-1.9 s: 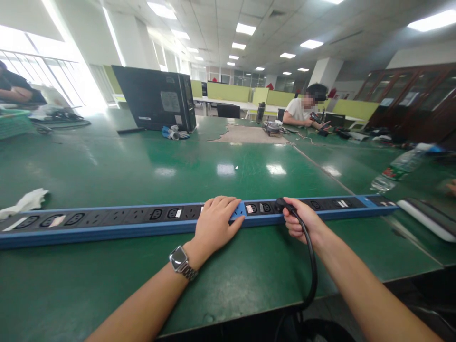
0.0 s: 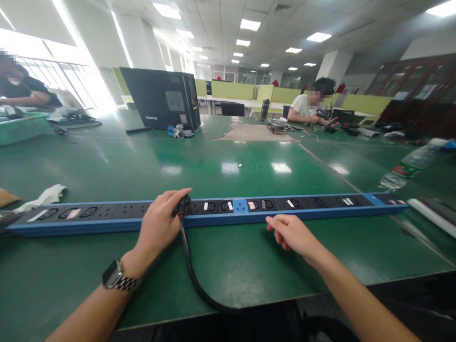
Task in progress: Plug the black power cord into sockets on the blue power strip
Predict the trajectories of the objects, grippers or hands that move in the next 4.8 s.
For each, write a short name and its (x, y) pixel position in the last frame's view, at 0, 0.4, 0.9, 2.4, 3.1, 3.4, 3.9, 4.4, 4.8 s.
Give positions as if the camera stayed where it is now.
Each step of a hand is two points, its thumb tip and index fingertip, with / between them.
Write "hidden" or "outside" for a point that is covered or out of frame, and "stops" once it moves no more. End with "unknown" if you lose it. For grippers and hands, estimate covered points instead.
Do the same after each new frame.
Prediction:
black power cord with plug: (188, 260) (186, 264) (221, 256) (318, 258) (386, 249) (384, 251) (210, 254) (185, 264) (172, 257)
left hand: (150, 206)/(157, 189) (162, 212)/(168, 200) (193, 206)/(195, 192) (203, 220)/(205, 196) (203, 221)/(204, 196) (203, 220)/(203, 195) (170, 203)/(167, 191) (163, 210)/(161, 198) (158, 199)/(157, 189)
right hand: (231, 217)/(235, 232) (237, 222)/(242, 235) (237, 222)/(242, 237) (253, 196)/(257, 211) (305, 194)/(303, 203) (306, 194)/(311, 205) (227, 217)/(235, 235) (238, 227)/(245, 243) (236, 226)/(244, 242)

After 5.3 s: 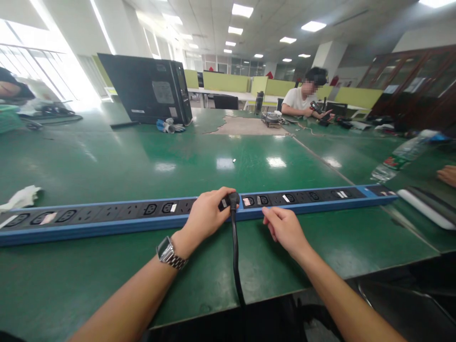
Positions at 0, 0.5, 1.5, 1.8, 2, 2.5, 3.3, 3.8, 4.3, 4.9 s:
black power cord with plug: (236, 255) (245, 253) (262, 252) (257, 253) (247, 253) (308, 243) (310, 250) (377, 237) (370, 234) (175, 261)
left hand: (199, 205)/(202, 193) (199, 207)/(202, 196) (199, 216)/(200, 191) (199, 216)/(201, 187) (198, 215)/(200, 194) (199, 216)/(199, 194) (200, 217)/(199, 194) (200, 216)/(199, 194) (200, 217)/(199, 191) (152, 201)/(145, 192)
right hand: (228, 207)/(231, 225) (201, 200)/(203, 218) (208, 198)/(206, 214) (208, 196)/(205, 211) (204, 199)/(201, 214) (243, 176)/(241, 188) (246, 196)/(248, 207) (301, 185)/(308, 198) (301, 186)/(308, 199) (239, 219)/(243, 233)

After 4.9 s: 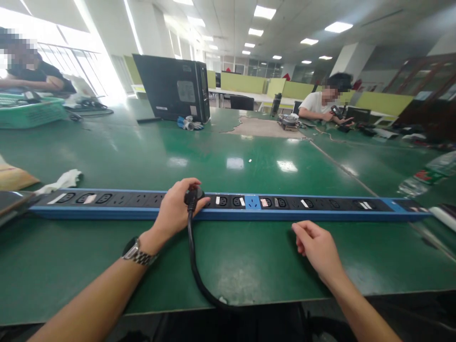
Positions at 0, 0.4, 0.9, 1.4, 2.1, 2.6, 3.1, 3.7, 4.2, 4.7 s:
black power cord with plug: (192, 255) (193, 259) (246, 251) (266, 254) (351, 248) (332, 260) (339, 261) (428, 256) (406, 254) (225, 253)
left hand: (173, 195)/(167, 186) (177, 203)/(180, 191) (211, 201)/(213, 189) (220, 204)/(224, 192) (218, 217)/(218, 192) (217, 216)/(218, 191) (217, 217)/(217, 191) (217, 216)/(216, 191) (219, 219)/(218, 189) (189, 196)/(188, 182)
right hand: (257, 222)/(260, 236) (256, 229)/(258, 243) (253, 229)/(257, 244) (232, 195)/(229, 217) (289, 179)/(286, 197) (268, 191)/(272, 209) (264, 194)/(270, 211) (329, 186)/(336, 202) (320, 190)/(328, 207) (259, 209)/(255, 219)

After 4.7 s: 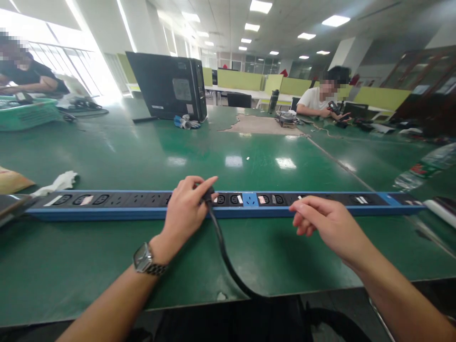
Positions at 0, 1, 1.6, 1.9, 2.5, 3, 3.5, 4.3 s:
black power cord with plug: (223, 251) (251, 252) (261, 252) (287, 247) (332, 255) (406, 253) (314, 253) (196, 254)
left hand: (186, 196)/(186, 182) (214, 201)/(218, 190) (214, 206)/(217, 192) (216, 214)/(215, 191) (215, 198)/(211, 205) (219, 207)/(214, 195) (223, 209)/(219, 187) (177, 200)/(174, 189)
right hand: (255, 207)/(252, 216) (255, 222)/(256, 234) (216, 197)/(214, 212) (239, 180)/(236, 195) (261, 195)/(263, 208) (322, 191)/(321, 203) unknown

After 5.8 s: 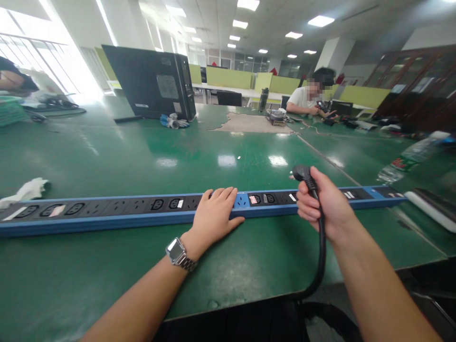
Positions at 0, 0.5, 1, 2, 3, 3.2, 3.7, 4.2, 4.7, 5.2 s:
black power cord with plug: (322, 241) (314, 254) (324, 251) (378, 241) (245, 258) (169, 261) (183, 263) (245, 253) (307, 242) (313, 252)
left hand: (206, 218)/(205, 193) (205, 215)/(205, 193) (205, 215)/(204, 193) (206, 215)/(204, 192) (198, 212)/(201, 195) (152, 196)/(144, 184) (161, 207)/(158, 196) (209, 202)/(209, 193) (197, 218)/(194, 191) (198, 217)/(193, 191)
right hand: (264, 177)/(262, 193) (250, 191)/(256, 207) (256, 190)/(263, 206) (307, 190)/(316, 205) (229, 239)/(228, 247) (245, 222)/(249, 236) (243, 229)/(252, 246) (245, 227)/(252, 242) (242, 160)/(243, 183) (252, 194)/(258, 209)

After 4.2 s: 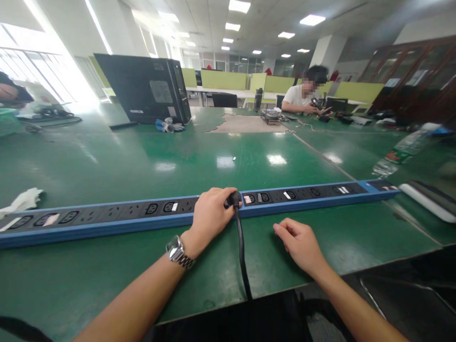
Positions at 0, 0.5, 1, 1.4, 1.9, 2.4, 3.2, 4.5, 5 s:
black power cord with plug: (242, 251) (297, 236) (309, 247) (383, 233) (377, 235) (328, 251) (176, 261) (310, 246) (357, 244)
left hand: (205, 202)/(205, 192) (194, 218)/(190, 191) (195, 217)/(189, 191) (196, 216)/(190, 190) (196, 217)/(190, 191) (219, 218)/(218, 184) (156, 205)/(152, 194) (201, 212)/(203, 196) (200, 213)/(202, 196)
right hand: (241, 225)/(249, 240) (233, 159)/(233, 181) (248, 192)/(253, 207) (305, 171)/(313, 190) (304, 186)/(316, 200) (246, 200)/(264, 224) (243, 216)/(248, 229) (252, 191)/(256, 203) (285, 180)/(291, 195)

